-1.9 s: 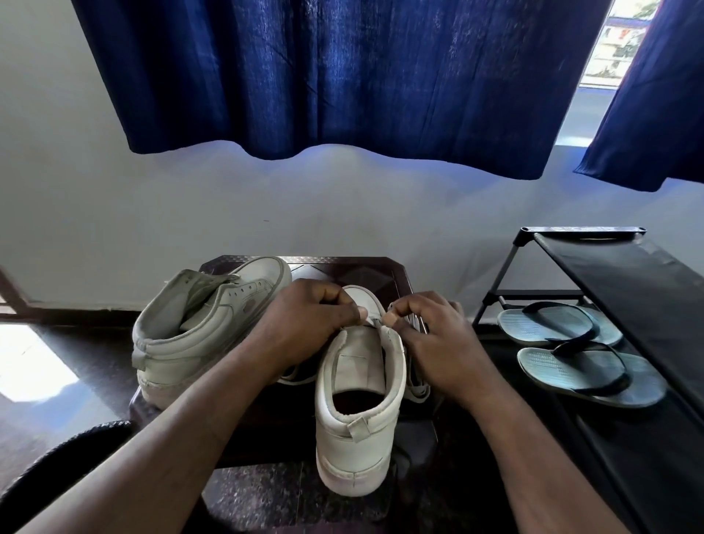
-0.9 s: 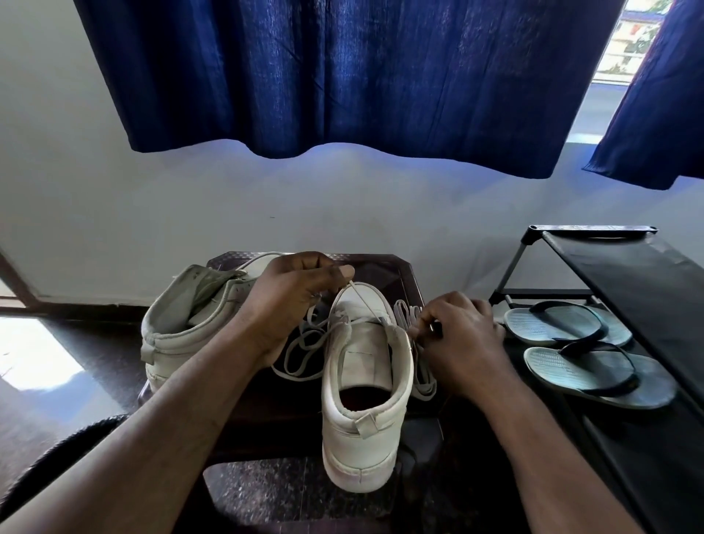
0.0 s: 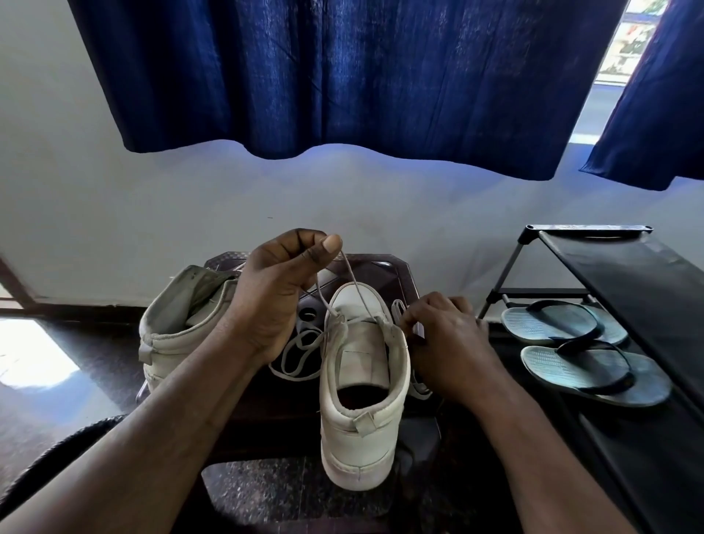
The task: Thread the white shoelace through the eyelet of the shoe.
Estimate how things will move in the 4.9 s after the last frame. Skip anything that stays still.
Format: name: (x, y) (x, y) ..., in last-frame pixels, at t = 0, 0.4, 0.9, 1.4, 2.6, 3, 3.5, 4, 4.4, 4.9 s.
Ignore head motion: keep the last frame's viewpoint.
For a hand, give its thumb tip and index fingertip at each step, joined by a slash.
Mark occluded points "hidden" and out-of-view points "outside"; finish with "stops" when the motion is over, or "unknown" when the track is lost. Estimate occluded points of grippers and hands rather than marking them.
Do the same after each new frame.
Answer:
white shoelace: (353, 281) (360, 288) (369, 304) (367, 310) (371, 318) (365, 319) stops
left hand: (340, 240)/(335, 250) (349, 250)/(343, 260) (364, 270)/(357, 281) (370, 285)/(361, 297) (362, 307)/(353, 314) (347, 307)/(333, 331) (332, 313)/(325, 329) (343, 313)/(332, 329) (342, 314)/(329, 327) (331, 309)/(327, 327)
right hand: (401, 339)/(397, 332) (409, 340)/(404, 334) (422, 336)/(420, 333) (408, 339)/(403, 329) (393, 331)/(401, 327) (387, 298)/(396, 326) (387, 312)/(394, 336) (380, 304)/(396, 336) (388, 314)/(396, 337) (395, 312)/(411, 337)

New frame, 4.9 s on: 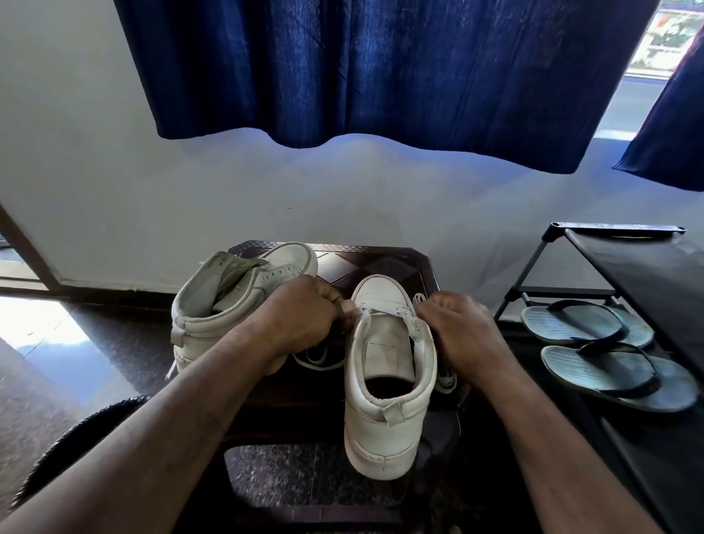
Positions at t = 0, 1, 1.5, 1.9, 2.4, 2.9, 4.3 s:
white shoelace: (385, 312) (429, 287) (432, 279) (422, 258) (418, 265) (419, 272) (412, 275)
left hand: (354, 300)/(351, 317) (381, 272)/(383, 279) (414, 275)/(426, 280) (383, 263)/(387, 274) (421, 277)/(421, 277) (394, 267)/(404, 264) (380, 270)/(378, 275)
right hand: (419, 305)/(436, 330) (446, 274)/(443, 266) (442, 274)/(442, 268) (459, 270)/(462, 259) (447, 275)/(443, 270) (446, 275)/(445, 268) (442, 278)/(443, 272)

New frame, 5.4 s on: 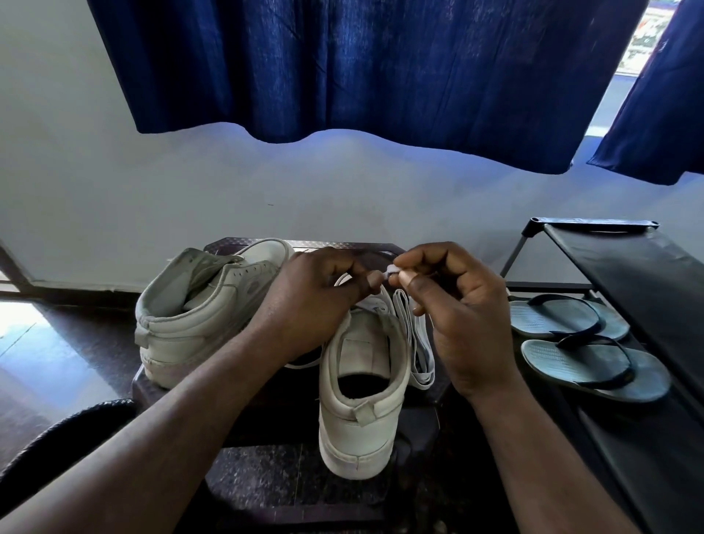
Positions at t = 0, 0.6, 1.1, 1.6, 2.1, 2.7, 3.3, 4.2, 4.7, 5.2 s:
white high-top sneaker: (362, 381) (361, 379) (335, 377) (336, 378) (333, 376) (332, 378) (337, 380) stops
white shoelace: (391, 271) (369, 289) (354, 293) (354, 301) (324, 301) (332, 296) (308, 298) (338, 296) (385, 274) (398, 267)
left hand: (375, 275)/(372, 291) (363, 307)/(333, 319) (314, 300)/(316, 315) (309, 302)/(309, 317) (300, 300)/(297, 323) (325, 272)/(308, 328) (278, 256)/(280, 263) (318, 307)/(324, 313) (295, 321)/(303, 320) (312, 312)/(323, 317)
right hand: (403, 275)/(402, 266) (366, 281)/(363, 279) (370, 269)/(371, 261) (385, 254)/(385, 250) (338, 308)/(330, 301) (324, 319)/(337, 305) (334, 309)/(339, 303) (355, 288)/(354, 286) (436, 235)/(434, 228) (459, 228)/(459, 216)

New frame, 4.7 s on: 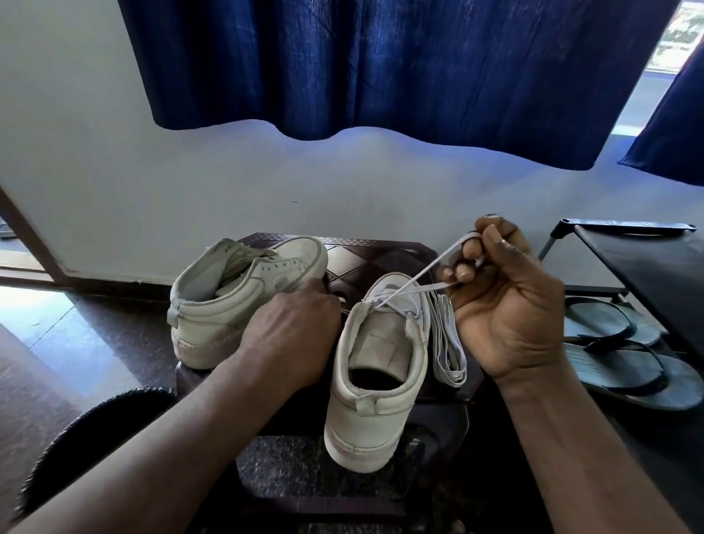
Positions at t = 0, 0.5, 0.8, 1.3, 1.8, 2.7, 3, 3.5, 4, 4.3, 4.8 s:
white shoelace: (424, 272) (438, 266) (451, 262) (455, 279) (447, 270) (439, 272) (436, 283) (420, 281) (408, 282) (407, 285) (394, 297)
left hand: (331, 316)/(338, 316) (348, 308)/(360, 313) (335, 310)/(341, 316) (355, 308)/(365, 311) (332, 317)/(340, 324) (324, 325)/(327, 326) (356, 293)/(354, 302) (331, 319)/(328, 324) (333, 310)/(334, 317) (335, 301)/(352, 303) (323, 312)/(333, 315)
right hand: (479, 234)/(478, 227) (504, 228)/(506, 216) (537, 224)/(543, 213) (530, 228)/(532, 214) (546, 221)/(551, 206) (514, 232)/(511, 219) (497, 237)/(491, 225) (459, 254)/(456, 239) (435, 268)/(435, 246) (426, 274)/(424, 253) (408, 293)/(403, 272)

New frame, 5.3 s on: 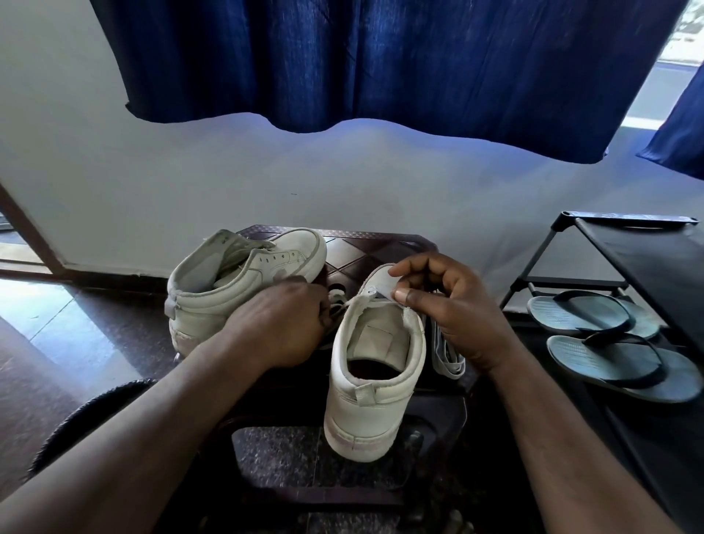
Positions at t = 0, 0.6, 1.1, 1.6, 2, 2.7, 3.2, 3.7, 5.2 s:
white shoelace: (368, 296) (378, 294) (369, 303) (361, 297) (326, 332) (344, 302) (381, 303) (360, 298) (358, 297)
left hand: (326, 312)/(331, 315) (353, 296)/(356, 304) (330, 290)/(349, 288) (344, 296)/(356, 295) (345, 298)/(356, 297) (337, 318)/(341, 320) (359, 294)/(343, 318) (357, 304)/(348, 312) (358, 301)/(348, 308)
right hand: (398, 294)/(393, 275) (396, 295)/(390, 286) (376, 308)/(379, 309) (365, 304)/(381, 309) (371, 303)/(392, 306) (379, 300)/(384, 306) (402, 282)/(403, 288) (378, 296)/(381, 305) (371, 302)/(374, 308)

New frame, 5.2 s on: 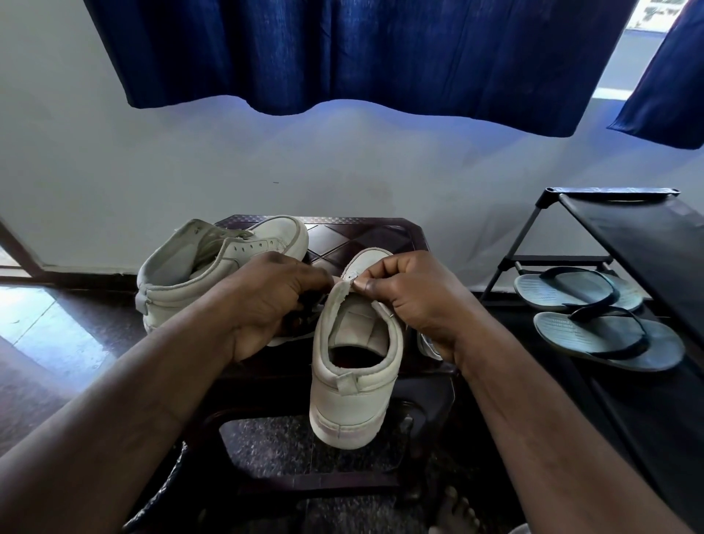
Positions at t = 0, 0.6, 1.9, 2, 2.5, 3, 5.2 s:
white shoelace: (339, 282) (369, 288) (322, 284) (323, 282) (353, 228) (411, 235) (387, 277)
left hand: (339, 287)/(331, 295) (333, 288)/(328, 305) (341, 249)/(338, 233) (342, 243)/(342, 224) (343, 225)/(318, 248) (368, 259)/(368, 277) (333, 249)/(333, 244)
right hand: (353, 287)/(355, 293) (389, 261)/(385, 271) (351, 267)/(347, 261) (343, 266)/(348, 266) (366, 257)/(358, 256) (453, 205)/(447, 208) (452, 200)/(446, 209)

